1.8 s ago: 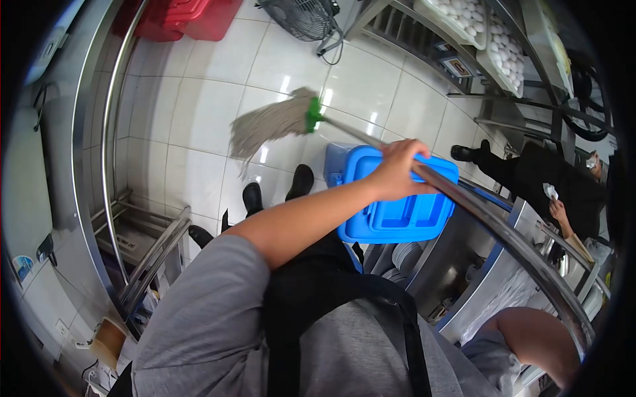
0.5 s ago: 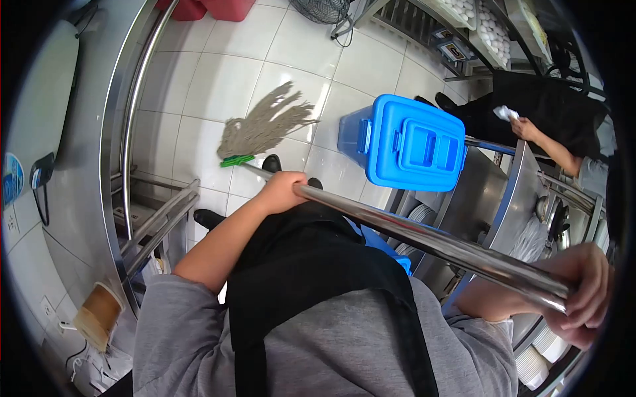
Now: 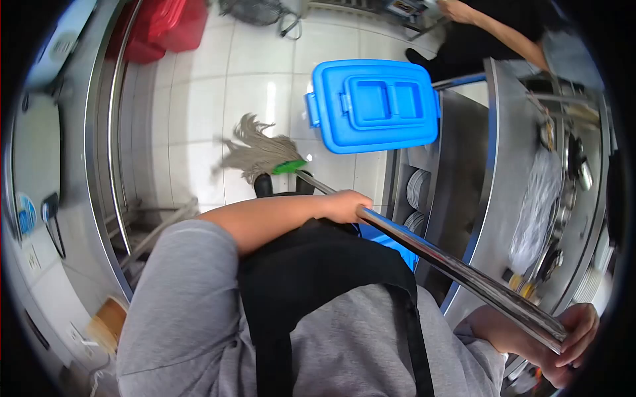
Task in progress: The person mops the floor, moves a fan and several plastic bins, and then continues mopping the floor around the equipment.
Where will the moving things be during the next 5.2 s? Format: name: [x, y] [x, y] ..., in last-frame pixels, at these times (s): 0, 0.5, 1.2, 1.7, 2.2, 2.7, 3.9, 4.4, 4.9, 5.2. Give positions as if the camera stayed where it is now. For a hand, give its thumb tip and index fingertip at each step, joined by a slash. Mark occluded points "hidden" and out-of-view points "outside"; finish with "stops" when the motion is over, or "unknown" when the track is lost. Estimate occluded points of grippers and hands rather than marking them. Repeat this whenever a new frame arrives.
string mop with metal handle: [358, 209] [464, 221] [439, 195] [432, 180] [417, 167] [414, 168] [413, 167] [359, 224] [318, 282] [243, 240]
blue lidded plastic bin: [374, 106] [374, 106] [358, 99] [242, 125] [197, 103] [171, 60] [146, 73] stops
left hand: [362, 222]/[362, 212] [380, 186]/[377, 177] [298, 94]/[298, 106] [177, 121]/[169, 126] [198, 95]/[193, 94] [184, 57]/[170, 44] [265, 178]/[268, 172] [332, 230]/[346, 201] [337, 283]/[337, 274] [289, 217]/[278, 212]

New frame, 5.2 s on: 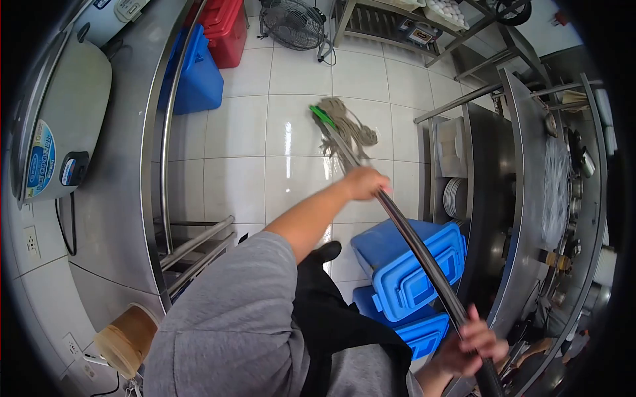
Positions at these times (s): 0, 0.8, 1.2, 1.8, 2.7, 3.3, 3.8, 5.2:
string mop with metal handle: [376, 189] [396, 236] [433, 228] [409, 304] [314, 237] [333, 366] outside [402, 363]
left hand: [389, 190]/[376, 186] [404, 227]/[395, 223] [436, 232]/[429, 224] [409, 320]/[407, 308] [349, 215]/[332, 213] [358, 324]/[347, 316] outside/[359, 395] [379, 242]/[371, 245]
right hand: [477, 358]/[483, 345] outside/[468, 396] [455, 343]/[464, 338] unknown

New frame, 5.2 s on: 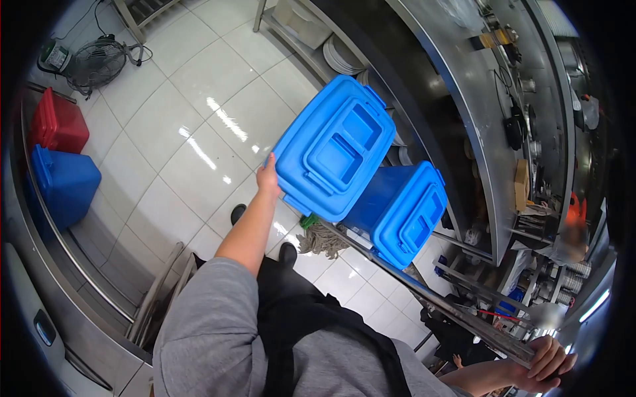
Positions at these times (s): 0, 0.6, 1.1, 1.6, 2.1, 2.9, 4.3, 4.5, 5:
string mop with metal handle: [383, 264] [382, 249] [376, 249] [353, 229] [339, 215] [343, 212] hidden [178, 220] [395, 267]
blue lidded plastic bin: [333, 149] [209, 181] [147, 229] [128, 217] [96, 206] [86, 209] [93, 217] stops
left hand: [270, 151]/[274, 160] [146, 223]/[159, 217] [182, 276]/[187, 257] [157, 223]/[124, 223] [108, 233]/[84, 232] [88, 217]/[71, 224] unknown

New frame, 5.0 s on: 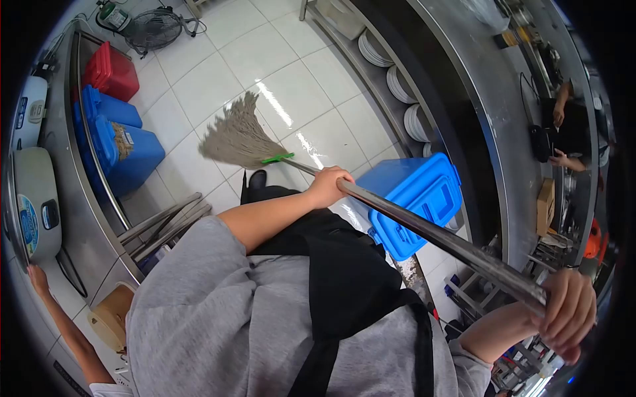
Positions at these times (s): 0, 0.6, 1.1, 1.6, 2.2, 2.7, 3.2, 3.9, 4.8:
string mop with metal handle: [336, 182] [387, 117] [390, 67] [394, 139] [420, 131] [372, 103] [383, 124] [361, 38] outside
left hand: [349, 185]/[345, 180] [390, 132]/[375, 131] [380, 108]/[387, 94] [371, 192]/[378, 183] [348, 128]/[362, 127] [328, 86]/[333, 86] [335, 171]/[340, 164] [328, 112]/[342, 109] [250, 69]/[250, 55]

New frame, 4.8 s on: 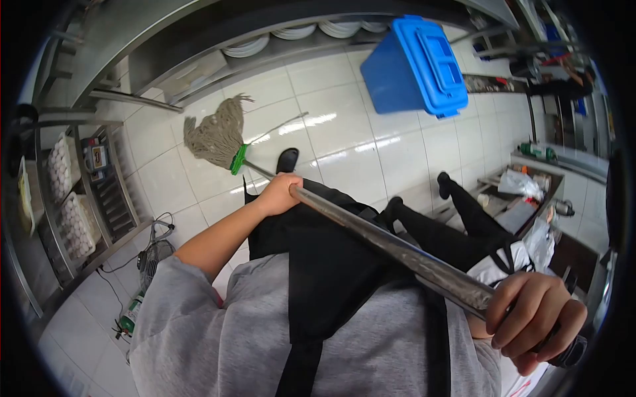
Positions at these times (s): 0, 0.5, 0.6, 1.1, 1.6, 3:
string mop with metal handle: [290, 189] [427, 198] [438, 202] [475, 142] [361, 224] [147, 229]
left hand: [310, 192]/[293, 189] [428, 197]/[429, 181] [429, 197]/[427, 169] [190, 228]/[178, 215] [235, 219]/[233, 202] [175, 205]/[166, 207]
right hand: [517, 380]/[542, 349] [529, 375]/[525, 371] [488, 354]/[487, 350] [471, 150]/[474, 151] [339, 244]/[338, 248] [206, 291]/[201, 289]

